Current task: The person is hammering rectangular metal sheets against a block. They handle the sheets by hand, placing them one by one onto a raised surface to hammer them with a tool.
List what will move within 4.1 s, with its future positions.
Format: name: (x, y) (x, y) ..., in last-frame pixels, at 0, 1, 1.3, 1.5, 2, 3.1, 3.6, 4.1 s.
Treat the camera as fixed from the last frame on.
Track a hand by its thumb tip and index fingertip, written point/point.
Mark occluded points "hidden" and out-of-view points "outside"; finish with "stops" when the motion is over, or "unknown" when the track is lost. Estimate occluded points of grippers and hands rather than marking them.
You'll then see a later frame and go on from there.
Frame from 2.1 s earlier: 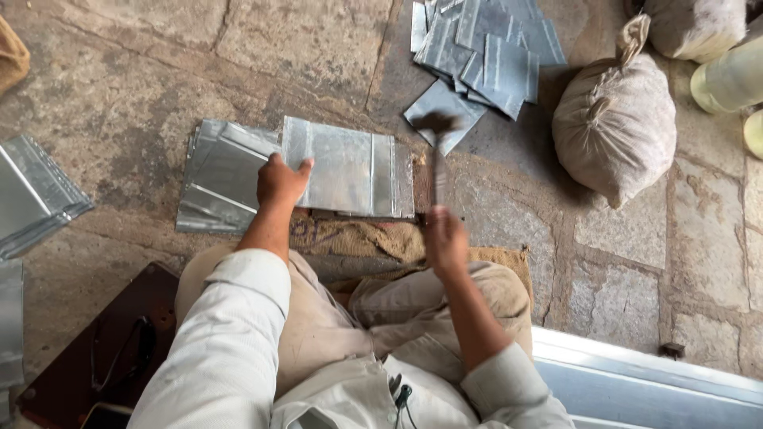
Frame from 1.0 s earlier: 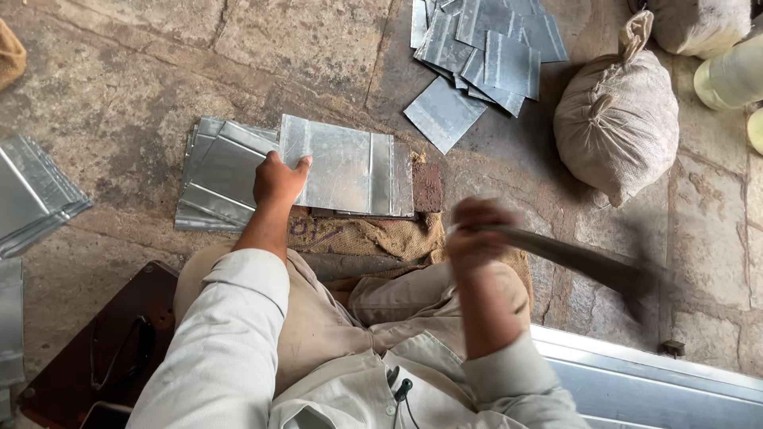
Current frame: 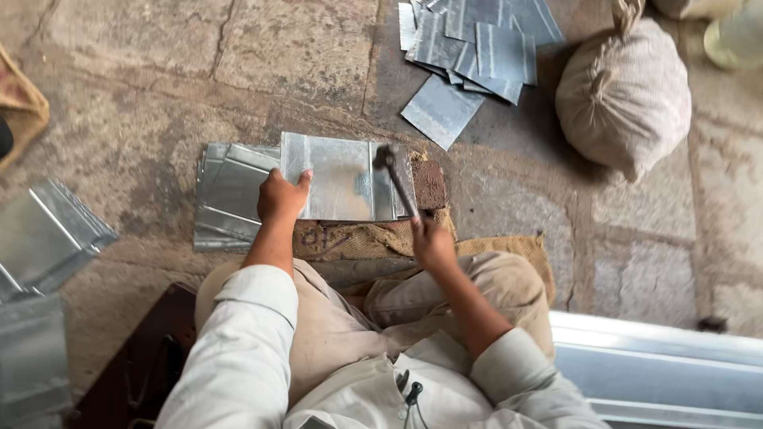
hammer: (398, 186) (547, 106) (473, 192) (405, 151) (417, 184) (467, 91) (391, 181) (534, 209)
rectangular metal sheet with creased ends: (337, 178) (334, 186) (333, 183) (331, 181) (331, 186) stops
left hand: (310, 176)/(283, 180) (307, 182)/(278, 187) (304, 179)/(275, 170) (304, 180)/(272, 165) (303, 183)/(270, 159) (300, 184)/(265, 162) stops
right hand: (415, 221)/(416, 235) (520, 166)/(488, 166) (455, 222)/(437, 215) (421, 196)/(416, 210) (416, 206)/(414, 221) (464, 165)/(448, 179) (404, 212)/(402, 228) (474, 211)/(452, 199)

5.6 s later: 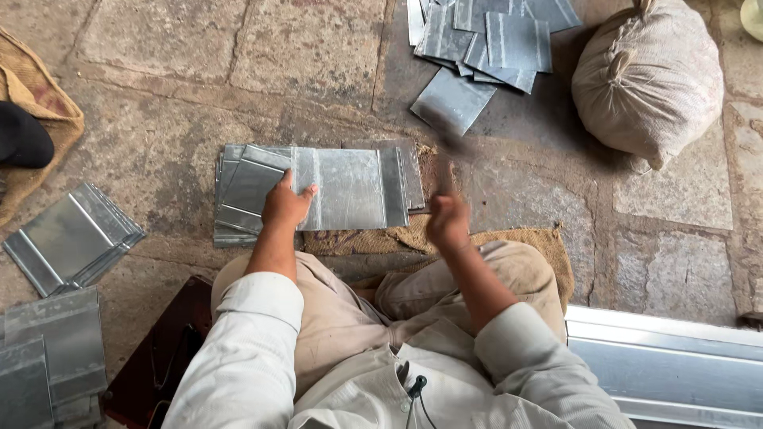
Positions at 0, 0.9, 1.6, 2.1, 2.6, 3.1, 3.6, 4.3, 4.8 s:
hammer: (445, 170) (401, 157) (423, 158) (510, 134) (422, 163) (426, 165) (428, 168) (426, 175) (412, 193)
left hand: (316, 190)/(285, 172) (315, 192)/(285, 173) (311, 182)/(290, 179) (306, 181)/(291, 171) (305, 182)/(280, 154) stops
right hand: (437, 190)/(431, 205) (420, 190)/(421, 199) (435, 197)/(434, 204) (491, 189)/(478, 176) (432, 190)/(437, 176) (431, 194)/(439, 180) (426, 192)/(430, 189) (427, 201)/(433, 190) (423, 211)/(426, 200)

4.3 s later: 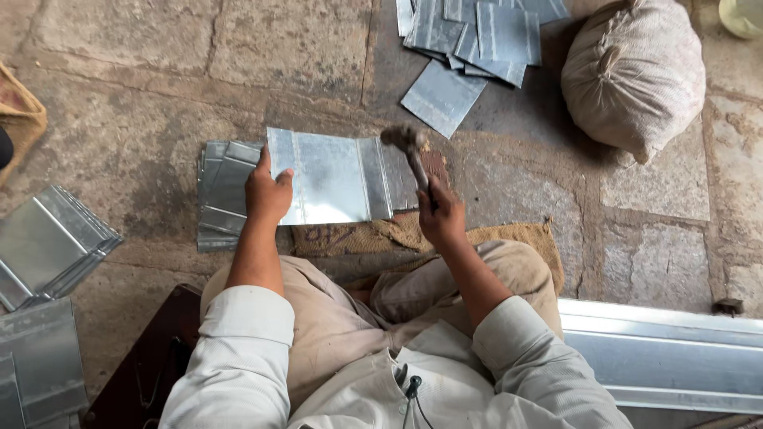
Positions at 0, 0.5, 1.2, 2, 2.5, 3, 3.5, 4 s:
hammer: (416, 164) (401, 183) (405, 191) (417, 196) (435, 205) (440, 205) (436, 208) (448, 215)
rectangular metal sheet with creased ends: (329, 179) (325, 177) (323, 173) (323, 172) (314, 171) (344, 174) (347, 181) (343, 172)
left hand: (287, 172)/(266, 143) (286, 169)/(264, 140) (283, 163)/(259, 138) (278, 162)/(266, 145) (271, 163)/(257, 159) (288, 188)/(296, 163) (311, 189)/(287, 180) (301, 175)/(284, 182)
right hand: (417, 191)/(422, 180) (412, 200)/(415, 189) (417, 206)/(422, 191) (423, 217)/(429, 204) (434, 218)/(433, 224) (432, 210)/(435, 217) (427, 212)/(428, 217) (440, 219)/(438, 225)

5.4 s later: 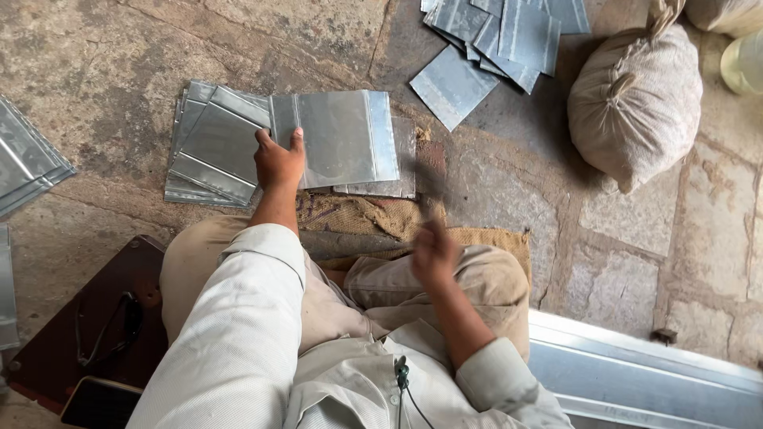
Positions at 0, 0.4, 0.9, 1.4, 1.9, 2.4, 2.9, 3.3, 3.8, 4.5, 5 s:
hammer: (429, 203) (577, 165) (450, 171) (421, 199) (659, 278) (602, 137) (431, 177) (637, 277) (639, 142) (671, 154) (437, 166)
rectangular metal sheet with creased ends: (334, 138) (333, 141) (332, 139) (337, 142) (337, 145) (339, 152) (337, 146) (339, 155) stops
left hand: (299, 132)/(267, 134) (300, 133)/(268, 134) (301, 133)/(270, 134) (305, 132)/(273, 132) (307, 135)/(273, 133) (308, 138)/(275, 135) (308, 137)/(275, 139) (309, 137)/(277, 140) (311, 139)/(274, 137) (312, 138)/(275, 133) (309, 136)/(257, 123)
right hand: (424, 225)/(423, 214) (540, 225)/(549, 201) (445, 208)/(442, 203) (444, 227)/(432, 221) (593, 272)/(586, 234) (562, 211)/(549, 201) (432, 210)/(428, 208) (559, 244)/(562, 214) (569, 212)/(568, 186) (588, 205)/(594, 188) (438, 196)/(433, 201)

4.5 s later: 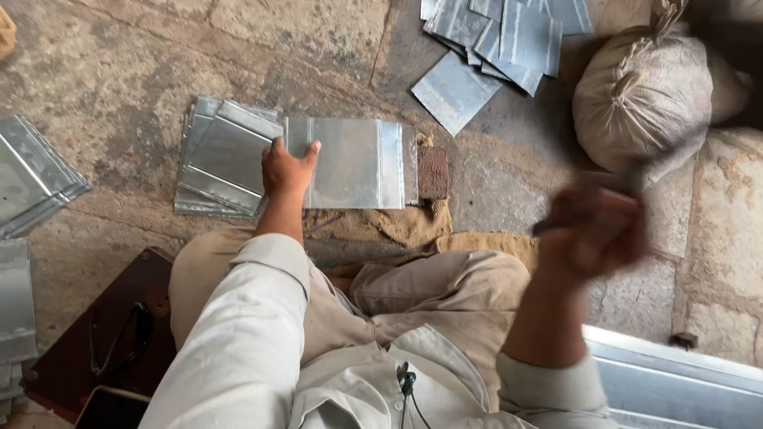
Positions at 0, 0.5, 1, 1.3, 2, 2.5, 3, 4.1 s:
hammer: (674, 149) (440, 168) (448, 202) (519, 130) (510, 125) (408, 171) (482, 204) (551, 113)
rectangular metal sheet with creased ends: (343, 163) (339, 160) (339, 161) (337, 164) (336, 167) (334, 161) (334, 166) (329, 172)
left hand: (319, 144)/(283, 140) (315, 142)/(264, 131) (314, 143)/(268, 135) (315, 146)/(267, 134) (315, 150)/(265, 135) (312, 147)/(260, 134) (312, 152)/(261, 136) (310, 160)/(260, 137)
right hand: (591, 203)/(596, 186) (443, 197)/(437, 203) (438, 214)/(435, 204) (505, 186)/(497, 177) (499, 192)/(499, 175) (418, 202)/(417, 207) (454, 209)/(442, 209) (515, 174)/(505, 168)

